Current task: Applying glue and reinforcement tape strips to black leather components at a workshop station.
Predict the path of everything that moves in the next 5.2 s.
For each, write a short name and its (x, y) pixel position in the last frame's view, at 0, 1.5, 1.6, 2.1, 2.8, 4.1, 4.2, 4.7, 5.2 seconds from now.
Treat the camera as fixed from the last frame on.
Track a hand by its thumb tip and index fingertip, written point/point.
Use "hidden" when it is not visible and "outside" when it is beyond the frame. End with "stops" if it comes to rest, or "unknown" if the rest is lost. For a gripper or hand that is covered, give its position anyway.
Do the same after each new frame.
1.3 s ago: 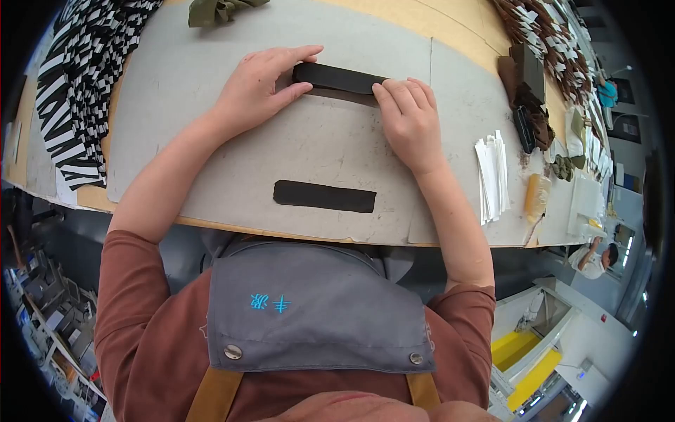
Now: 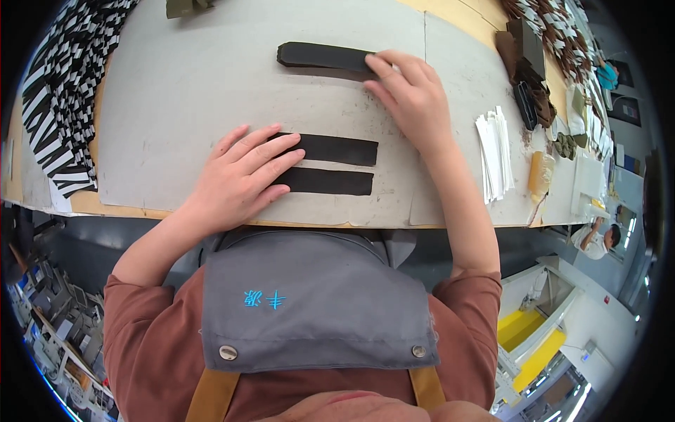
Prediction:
stack of black leather strips: (332, 60) (335, 56) (335, 50) (340, 46) (331, 38) (344, 35) stops
black leather strip: hidden hidden hidden (328, 67) (330, 95) (328, 89) stops
olive green cloth: (188, 6) (188, 6) (188, 6) (188, 6) (188, 6) (188, 6) (188, 6) (254, 60) (296, 167)
glue squeeze bottle: (541, 175) (541, 175) (541, 175) (541, 175) (541, 175) (547, 183) (547, 165) (518, 194) (469, 200)
left hand: (277, 186)/(296, 152) (271, 146)/(292, 102) (269, 135)/(294, 94) (277, 146)/(305, 121) (285, 150)/(303, 100) (235, 46)/outside (216, 9)/outside (231, 27)/(257, 31) (309, 160)/(315, 151)
right hand: (374, 78)/(376, 62) (385, 72)/(376, 55) (384, 64)/(377, 48) (379, 90)/(369, 77) (361, 59)/(347, 33) (546, 168)/(550, 183) (561, 159)/(547, 158) (514, 236)/(500, 127) (455, 241)/(452, 118)

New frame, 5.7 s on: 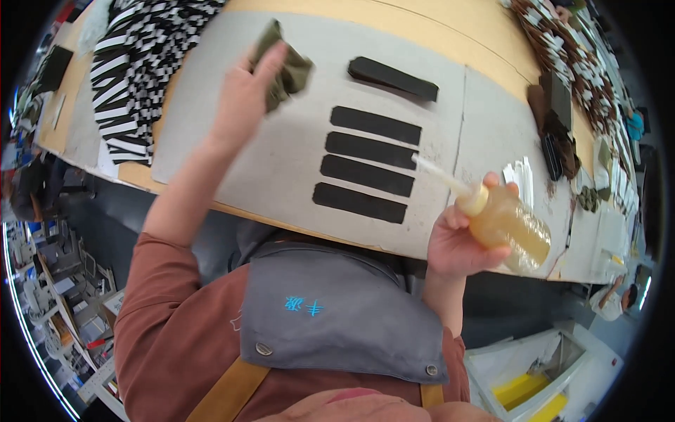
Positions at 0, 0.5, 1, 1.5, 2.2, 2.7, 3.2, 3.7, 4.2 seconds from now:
glue squeeze bottle: (506, 226) (469, 241) (472, 267) (458, 282) (458, 284) (451, 286) (440, 279) (413, 265) (376, 257)
left hand: (287, 48)/(290, 53) (330, 14)/outside (300, 209)/(318, 172) (314, 242)/(327, 202) (301, 224)/(313, 197) (301, 222)/(314, 201) (302, 223)/(315, 200) stops
right hand: (498, 264)/(503, 178) (456, 264)/(476, 204) (452, 297)/(486, 229) (449, 296)/(469, 247) (441, 307)/(469, 249) (433, 296)/(462, 252) (423, 290)/(451, 243) (388, 278)/(429, 223) (388, 251)/(387, 209)

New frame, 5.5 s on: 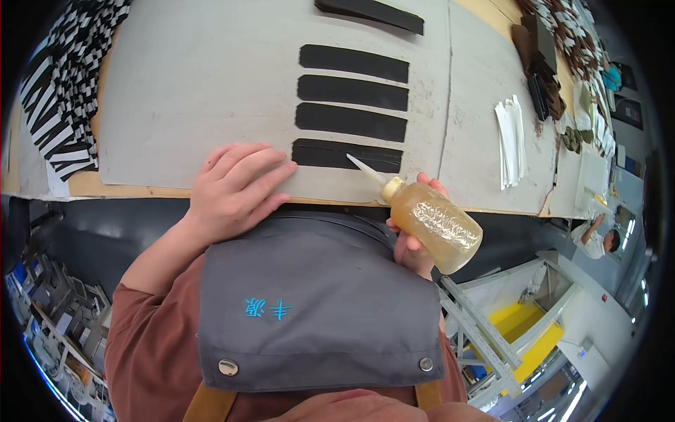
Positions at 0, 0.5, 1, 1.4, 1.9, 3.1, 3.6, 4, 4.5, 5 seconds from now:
glue squeeze bottle: (433, 224) (389, 222) (441, 242) (461, 238) (489, 222) (477, 214) (466, 213) (449, 205) (399, 196) (431, 222)
left hand: (279, 190)/(288, 165) (283, 194)/(293, 167) (274, 190)/(286, 167) (270, 188)/(285, 167) (273, 163)/(292, 131) (313, 152)/(329, 124) (275, 148)/(289, 132) stops
right hand: (413, 242)/(432, 175) (338, 245)/(376, 166) (392, 262)/(443, 195) (444, 263)/(466, 193) (504, 252)/(483, 186) (485, 237)/(473, 176) (459, 224)/(467, 174) (437, 219)/(449, 163) (347, 223)/(395, 138) (403, 215)/(421, 175)

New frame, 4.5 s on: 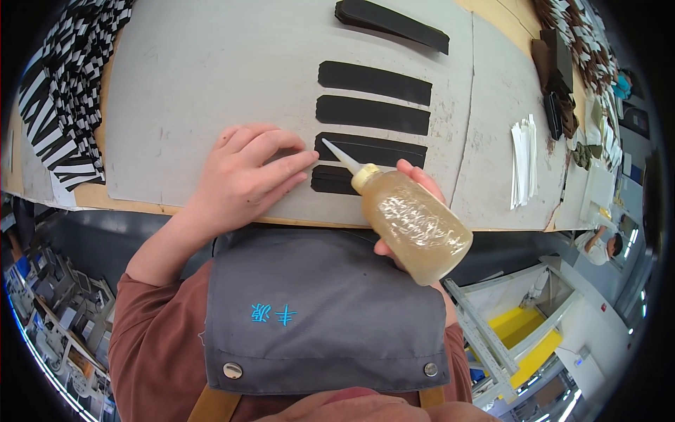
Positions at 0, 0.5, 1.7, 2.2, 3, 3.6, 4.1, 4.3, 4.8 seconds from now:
glue squeeze bottle: (415, 224) (443, 246) (419, 228) (486, 217) (482, 204) (428, 192) (455, 206) (487, 211) (478, 207)
left hand: (291, 173)/(310, 155) (290, 170)/(308, 156) (292, 175)/(309, 161) (289, 170)/(308, 149) (286, 139)/(309, 122) (287, 144)/(313, 125) (284, 139)/(309, 123) stops
right hand: (362, 249)/(413, 163) (416, 240)/(435, 197) (376, 236)/(414, 171) (493, 247)/(473, 177) (473, 214)/(482, 166) (378, 219)/(427, 137) (403, 227)/(455, 154) (467, 224)/(486, 170) (464, 219)/(475, 163)

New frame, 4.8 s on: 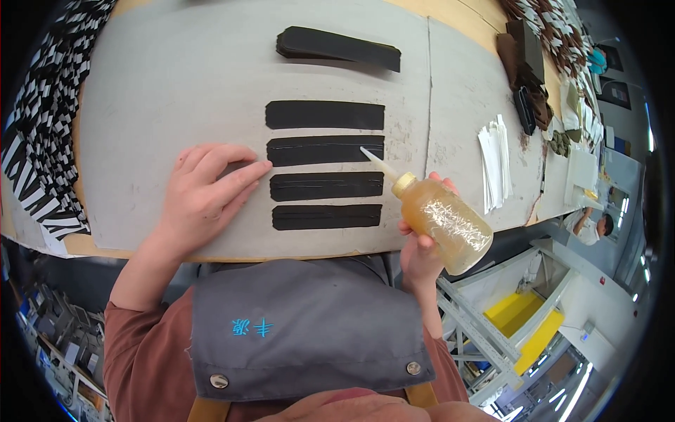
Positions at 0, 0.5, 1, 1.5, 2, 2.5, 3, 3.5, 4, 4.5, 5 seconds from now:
glue squeeze bottle: (444, 224) (384, 217) (475, 188) (462, 190) (440, 186) (383, 181) (411, 199) (461, 197) (420, 184) (384, 177) (528, 187)
left hand: (248, 181)/(263, 167) (251, 183)/(268, 167) (245, 168)/(266, 136) (241, 152)/(262, 124) (241, 151)/(261, 128) (245, 152)/(266, 130) (242, 151)/(263, 130) (240, 149)/(259, 131) (241, 150)/(260, 131) (246, 150)/(267, 133) (234, 142)/(251, 126)
right hand: (426, 242)/(441, 175) (342, 249)/(374, 159) (488, 211)/(460, 150) (454, 199)/(458, 154) (425, 197)/(439, 143) (332, 206)/(380, 123) (345, 223)/(411, 141) (442, 205)/(462, 157) (394, 201)/(415, 135) (339, 209)/(377, 119) (535, 182)/(538, 174)

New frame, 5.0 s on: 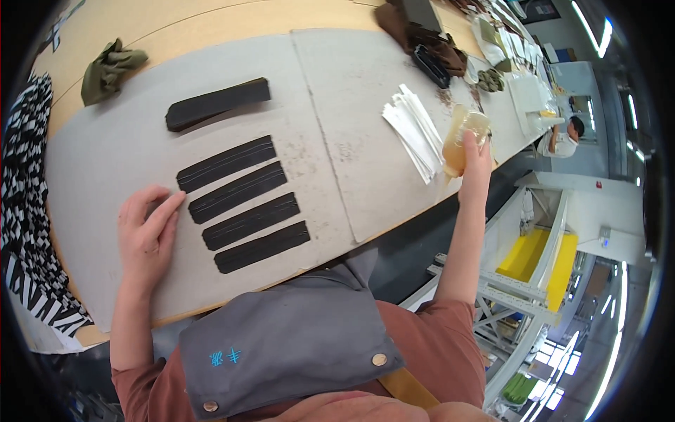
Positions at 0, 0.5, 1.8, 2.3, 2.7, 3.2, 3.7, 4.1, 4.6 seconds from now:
glue squeeze bottle: (465, 140) (476, 130) stops
small bunch of white tape strips: hidden hidden (410, 173) (334, 236) (343, 240) (341, 241) (332, 240) (276, 289) (259, 308)
single white tape strip: hidden hidden hidden hidden hidden hidden (350, 235) (407, 238) (272, 292)
left hand: (172, 213)/(178, 197) (148, 204)/(148, 176) (318, 239)/(325, 197) (338, 207)/(345, 231) (347, 219)/(355, 237) (346, 227)/(353, 236) (341, 228)/(349, 230) (282, 286)/(284, 277) (267, 296)/(254, 294)
right hand: (467, 132)/(472, 122) (435, 126)/(454, 112) (413, 181)/(405, 175) (472, 335)/(427, 337) (399, 260)/(405, 248) (364, 228)/(371, 220) (360, 235)/(358, 228) (414, 218)/(406, 223) (274, 297)/(271, 292)

